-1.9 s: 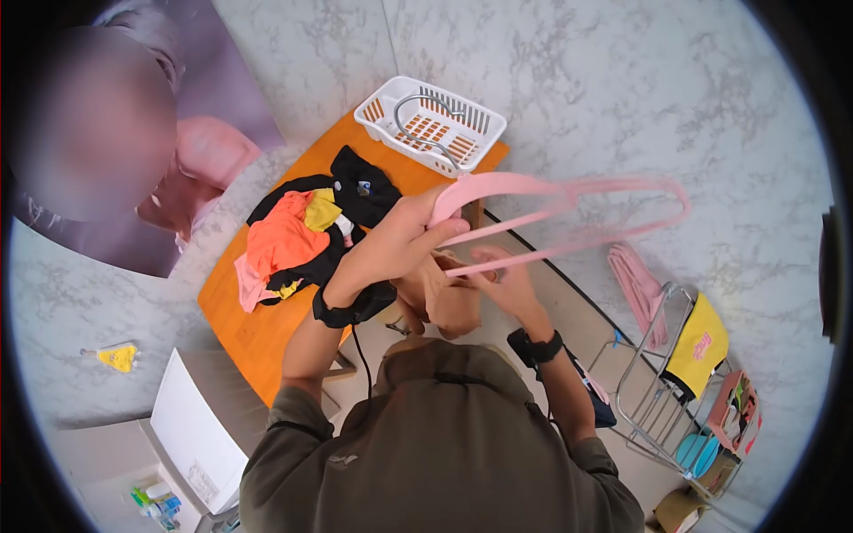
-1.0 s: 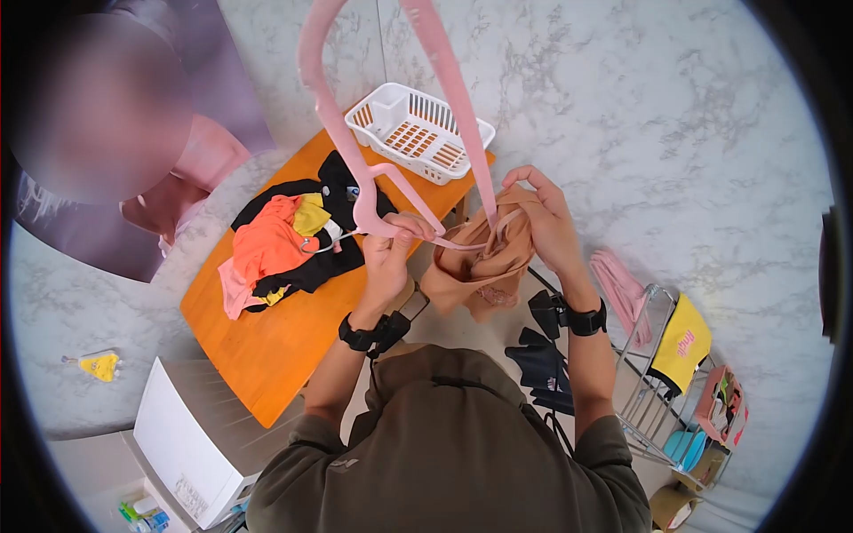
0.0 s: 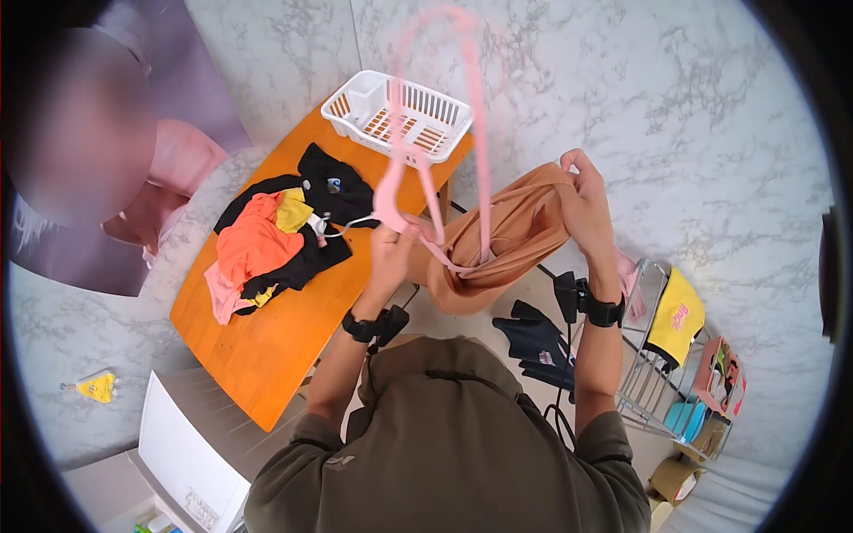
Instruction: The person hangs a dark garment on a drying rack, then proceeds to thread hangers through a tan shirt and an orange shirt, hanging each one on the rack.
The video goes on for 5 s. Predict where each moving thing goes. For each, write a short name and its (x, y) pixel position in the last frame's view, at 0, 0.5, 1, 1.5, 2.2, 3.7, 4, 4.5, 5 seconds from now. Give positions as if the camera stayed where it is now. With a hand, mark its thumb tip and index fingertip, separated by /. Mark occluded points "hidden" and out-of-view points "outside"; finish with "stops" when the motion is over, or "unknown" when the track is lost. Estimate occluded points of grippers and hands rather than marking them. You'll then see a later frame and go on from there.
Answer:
tan shirt: (493, 247) (507, 237) (536, 223) (520, 251) (447, 286) (437, 275) (439, 260) (467, 270) (460, 297)
pink hanger: (429, 193) (417, 188) (471, 202) (488, 235) (462, 261) (473, 243) (503, 228) (493, 243) (491, 263)
left hand: (417, 226)/(426, 233) (399, 231)/(409, 232) (455, 240)/(459, 245) (439, 263)/(441, 257) (443, 269)/(431, 264) (331, 252)/(333, 249) (331, 244)/(336, 239) (387, 233)/(394, 232) (402, 277)/(408, 287)
right hand: (552, 175)/(560, 173) (539, 176)/(544, 172) (595, 154)/(593, 148) (603, 165)/(604, 165) (512, 245)/(513, 234) (532, 261)/(531, 254) (556, 258)/(556, 253) (551, 260)/(550, 254) (551, 267)/(552, 256)

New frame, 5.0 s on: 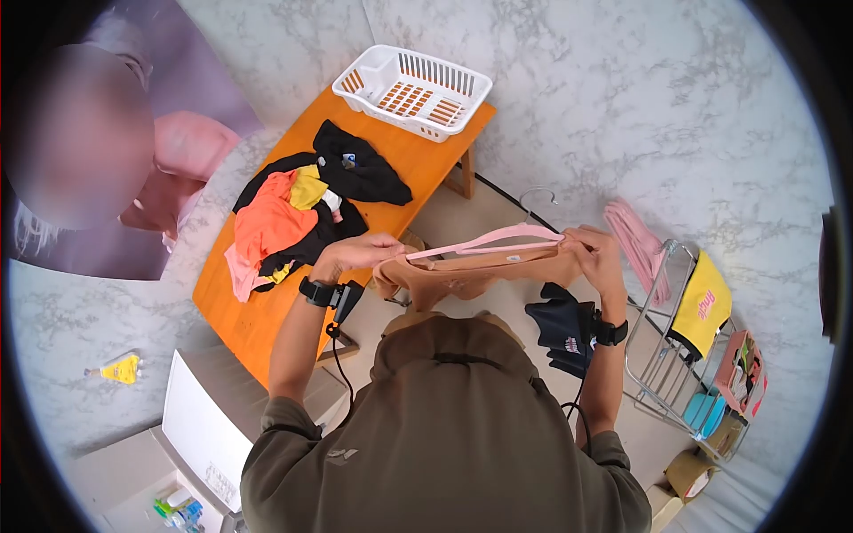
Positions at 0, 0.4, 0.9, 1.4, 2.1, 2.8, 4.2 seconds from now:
tan shirt: (467, 274) (467, 283) (461, 278) (456, 265) (472, 258) (474, 274) (480, 248)
pink hanger: (500, 239) (495, 249) (491, 261) (475, 242) (491, 240) (510, 259) (495, 212)
left hand: (407, 253)/(414, 263) (413, 264)/(416, 278) (410, 277)/(411, 285) (382, 223)/(378, 223) (396, 250)/(400, 235) (378, 259)/(379, 258) (391, 215)/(388, 212)
right hand: (565, 244)/(567, 233) (563, 247)/(563, 239) (558, 255)/(556, 244) (541, 253)/(541, 243) (555, 248)/(555, 237) (572, 250)/(569, 238) (569, 230)/(572, 214)

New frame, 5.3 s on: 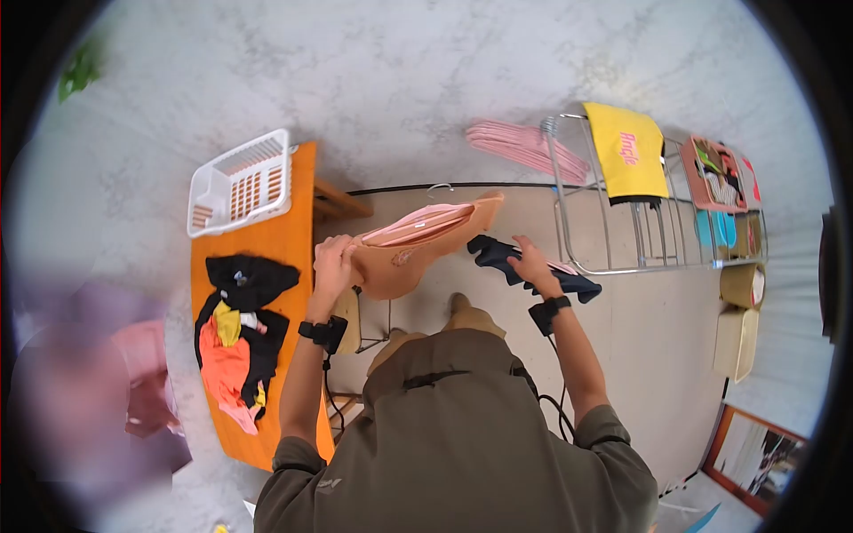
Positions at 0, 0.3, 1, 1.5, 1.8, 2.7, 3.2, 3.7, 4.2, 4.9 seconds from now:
tan shirt: (413, 251) (471, 226) (541, 238) (536, 245) (536, 245) (536, 245) (536, 245) (536, 245) (536, 245) hidden
pink hanger: (424, 220) (482, 208) (549, 244) hidden hidden hidden hidden hidden hidden hidden
dark navy garment: (533, 269) (547, 275) (556, 258) (474, 297) stops
pink hanger: hidden hidden hidden hidden hidden (531, 176) (387, 307) (315, 364) (305, 339) (271, 329)
orange shirt: (224, 362) (224, 362) (224, 362) (224, 362) (224, 362) (224, 362) (224, 362) (224, 362) (220, 366) (188, 427)
left hand: (354, 247)/(351, 244) (417, 223)/(415, 221) (497, 255)/(501, 251) (498, 172)/(503, 159) (503, 156)/(510, 143) (486, 185)/(484, 187) (357, 337)/(361, 333) (270, 393)/(264, 390) (232, 374)/(214, 368) (176, 458)/(168, 451)
right hand: (510, 258)/(513, 235) (523, 274)/(526, 264) (524, 272)/(526, 261) (529, 273)/(528, 267) (534, 287)/(533, 281) (519, 277)/(517, 271) (416, 286)/(405, 269) (330, 346)/(328, 342) (328, 345)/(335, 341) (296, 343)/(299, 338)

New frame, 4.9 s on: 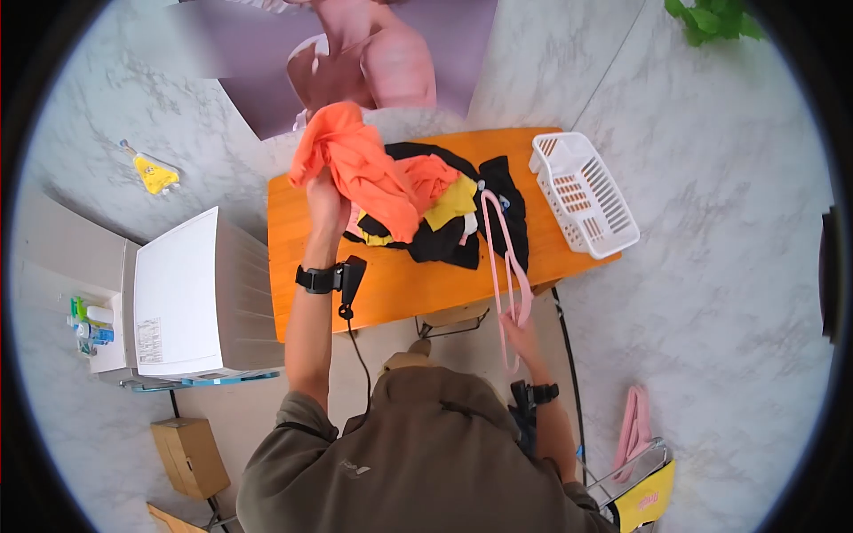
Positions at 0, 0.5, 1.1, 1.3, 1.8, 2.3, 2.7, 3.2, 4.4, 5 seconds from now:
pink hanger: (509, 282) (563, 274) (595, 294) (610, 297) (588, 288) (573, 261) (591, 269) (569, 273) (618, 286) (583, 304)
orange shirt: (360, 167) (492, 259) (523, 263) (504, 272) (492, 270) (505, 288) (502, 298) (494, 298) (518, 308) (522, 332)
left hand: (331, 157)/(335, 142) (498, 208)/(511, 207) (523, 214)/(533, 213) (483, 206)/(498, 206) (491, 219)/(516, 226) (518, 251)/(547, 265) (521, 275)/(538, 277) (511, 264)/(526, 259) (500, 267)/(500, 263) (495, 290)/(509, 286)
right hand: (502, 313)/(507, 315) (535, 309)/(542, 297) (562, 318)/(567, 313) (571, 332)/(585, 332) (554, 324)/(562, 313) (537, 306)/(552, 285) (547, 302)/(561, 274) (533, 315)/(547, 288) (569, 324)/(590, 315) (572, 343)/(578, 342)

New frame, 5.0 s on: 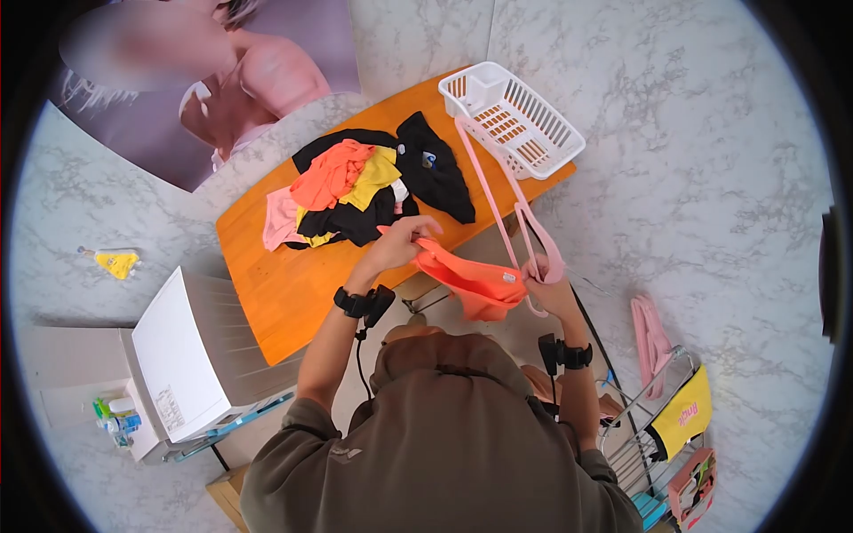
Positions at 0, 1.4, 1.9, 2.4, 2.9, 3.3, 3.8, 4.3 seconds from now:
pink hanger: (524, 233) (481, 286) (485, 279) (464, 267) (390, 230) (365, 244) (337, 236) (349, 252)
orange shirt: (473, 282) (416, 275) (416, 265) (410, 282) (360, 291) (363, 289) (369, 262) (375, 271)
left hand: (421, 249)/(433, 241) (409, 233)/(408, 228) (459, 260)/(459, 256) (429, 271)/(435, 260) (356, 247)/(352, 241) (334, 259)/(331, 248) (301, 251)/(299, 244) (310, 269)/(314, 253)
right hand: (525, 278)/(531, 276) (512, 307)/(521, 308) (488, 289)/(504, 290) (480, 279)/(491, 271) (434, 299)/(438, 286) (403, 274)/(410, 271) (448, 196)/(451, 192) (461, 208)/(471, 204)

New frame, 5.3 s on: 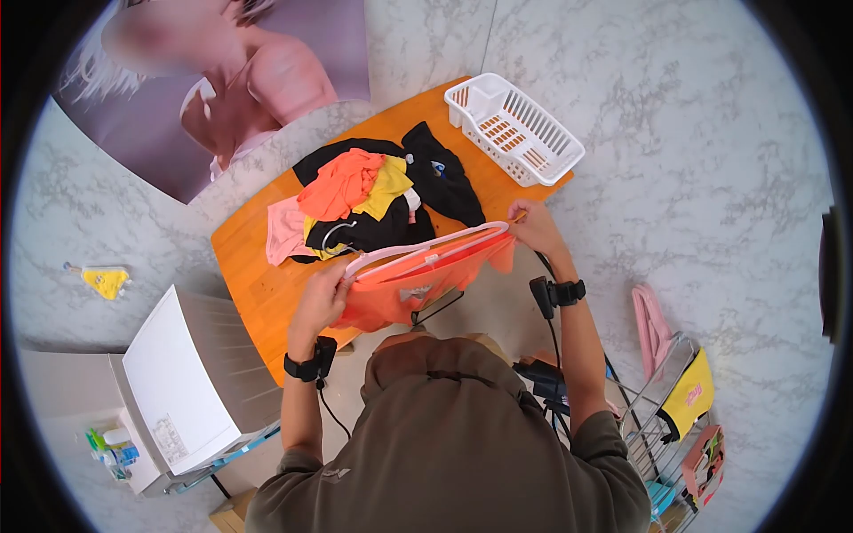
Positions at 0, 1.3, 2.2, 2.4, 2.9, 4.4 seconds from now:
pink hanger: (400, 256) (422, 262) (478, 235) (479, 234) (487, 246) (537, 281)
orange shirt: (420, 282) (422, 291) (433, 269) (436, 263) (430, 271) (534, 296)
left hand: (349, 278)/(354, 265) (391, 279)/(395, 269) (382, 270)/(351, 240) (378, 253)/(359, 242) (331, 243)/(328, 234) (472, 255)/(470, 252)
right hand: (508, 227)/(512, 221) (475, 255)/(474, 239) (527, 257)/(526, 249) (528, 259)/(528, 249) (540, 267)/(540, 260) (607, 348)/(607, 343)

